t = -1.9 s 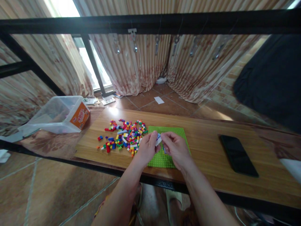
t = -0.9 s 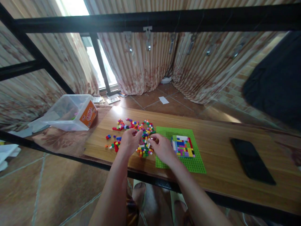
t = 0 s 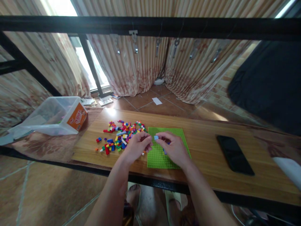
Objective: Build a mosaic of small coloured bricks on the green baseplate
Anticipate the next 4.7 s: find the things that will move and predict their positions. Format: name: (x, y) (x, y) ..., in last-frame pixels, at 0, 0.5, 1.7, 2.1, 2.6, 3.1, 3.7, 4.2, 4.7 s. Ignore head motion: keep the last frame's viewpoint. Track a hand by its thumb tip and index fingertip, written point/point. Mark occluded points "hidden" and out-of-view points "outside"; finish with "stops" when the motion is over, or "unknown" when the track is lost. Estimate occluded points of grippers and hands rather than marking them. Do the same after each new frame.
long white brick: (138, 144) (138, 144) (138, 144) (138, 144) (138, 144) (138, 144) (138, 140) (150, 141) (183, 136)
small light blue brick: (156, 137) (169, 138) (166, 137) stops
left hand: (153, 137)/(152, 142) (161, 142)/(161, 142) (166, 146)/(166, 141) (160, 137)/(162, 141) (142, 127)/(141, 127) (130, 124)/(130, 128) (133, 132)/(133, 136) (152, 138)/(151, 142) (161, 141)/(162, 142)
right hand: (157, 139)/(155, 137) (170, 140)/(168, 137) (169, 136)/(169, 136) (174, 133)/(172, 132) (179, 131)/(176, 130) (139, 152)/(137, 147) (144, 144)/(140, 141) (151, 144)/(149, 140) (186, 139)/(183, 137)

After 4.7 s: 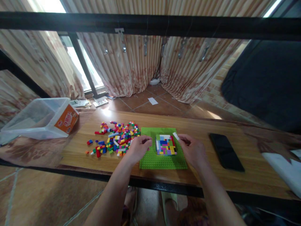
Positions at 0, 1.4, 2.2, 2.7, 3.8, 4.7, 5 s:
long white brick: (176, 136) (168, 137) (167, 139) (167, 138) (168, 139) (168, 140) (174, 134)
left hand: (153, 141)/(154, 142) (155, 142)/(156, 143) (156, 142)/(158, 142) (157, 138)/(158, 141) (156, 136)/(156, 137) (162, 146)/(164, 149) (161, 146)/(163, 148)
right hand: (179, 139)/(176, 137) (172, 138)/(169, 138) (172, 139)/(169, 140) (171, 139)/(168, 141) (168, 140)/(165, 137) (172, 139)/(172, 142) (179, 136)/(177, 138)

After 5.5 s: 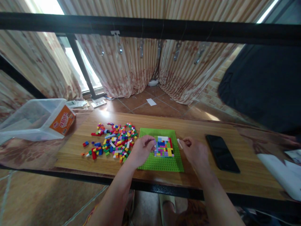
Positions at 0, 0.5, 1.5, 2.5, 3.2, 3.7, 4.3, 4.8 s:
long white brick: (180, 144) (180, 141) hidden hidden (182, 141) (182, 135) (138, 147) (136, 146)
small lilac brick: hidden (161, 146) (170, 138) stops
left hand: (155, 142)/(157, 143) (164, 145)/(167, 140) (154, 141)/(155, 138) (151, 142)/(153, 141) (120, 138)/(123, 135) (124, 140)/(127, 137) (121, 140)/(124, 137) (123, 140)/(126, 140)
right hand: (180, 140)/(182, 144) (160, 149)/(156, 145) (170, 140)/(167, 139) (169, 140)/(166, 137) (181, 142)/(182, 143) (181, 136)/(182, 133) (138, 149)/(135, 146) (136, 147)/(136, 144)

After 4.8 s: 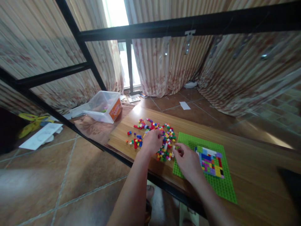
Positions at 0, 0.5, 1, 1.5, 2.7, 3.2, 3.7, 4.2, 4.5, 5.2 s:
small purple brick: hidden hidden hidden hidden (224, 149) (229, 154) (211, 152) (218, 153) (223, 156) (220, 155)
left hand: (162, 138)/(164, 138) (157, 136)/(160, 136) (137, 138)/(140, 135) (155, 132)/(155, 133) (191, 144)/(185, 146) (192, 145)/(186, 148) (191, 146)/(187, 149) (191, 145)/(187, 149) (191, 144)/(189, 147) (185, 148)/(190, 146)
right hand: (175, 149)/(173, 146) (175, 151)/(173, 148) (175, 152)/(172, 149) (177, 149)/(173, 146) (220, 152)/(217, 146) (229, 156)/(227, 153) (212, 153)/(209, 151) (209, 154)/(208, 147) (213, 148)/(209, 145) (209, 147)/(205, 146)

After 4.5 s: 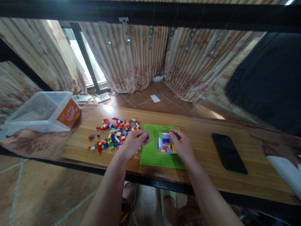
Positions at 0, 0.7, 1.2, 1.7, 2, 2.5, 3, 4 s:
small dark blue brick: (148, 137) (147, 138) (155, 139) (164, 140) (167, 140) (173, 138) (173, 136) hidden
left hand: (150, 134)/(150, 137) (147, 139)/(151, 136) (157, 140)/(155, 136) (165, 144)/(164, 139) (166, 143)/(165, 138) (165, 145)/(168, 144) (159, 142)/(162, 141) (119, 126)/(122, 126)
right hand: (170, 133)/(169, 131) (167, 133)/(166, 133) (176, 130)/(174, 128) (169, 142)/(165, 139) (172, 142)/(169, 141) (174, 140)/(174, 139) (175, 138)/(174, 137) (138, 144)/(137, 144)

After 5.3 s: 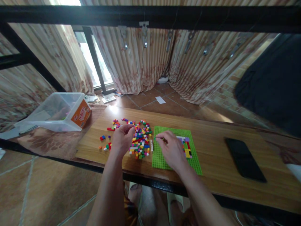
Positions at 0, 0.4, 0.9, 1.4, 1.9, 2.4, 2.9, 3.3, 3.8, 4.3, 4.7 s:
small white brick: (158, 139) (186, 138) (182, 139) (187, 138) (182, 137) (182, 137) (181, 137) (181, 137) (181, 137) hidden hidden
left hand: (136, 129)/(136, 128) (138, 130)/(139, 130) (140, 131)/(141, 130) (139, 130)/(140, 130) (142, 131)/(143, 131) (142, 132)/(144, 132) unknown
right hand: (158, 137)/(156, 140) (188, 137)/(186, 139) (183, 138)/(182, 140) (187, 137)/(185, 134) (184, 138)/(181, 135) (183, 139)/(181, 136) (183, 138)/(180, 136) (183, 138)/(180, 136) (183, 138)/(180, 135) (193, 133)/(190, 131) (178, 140)/(175, 138)

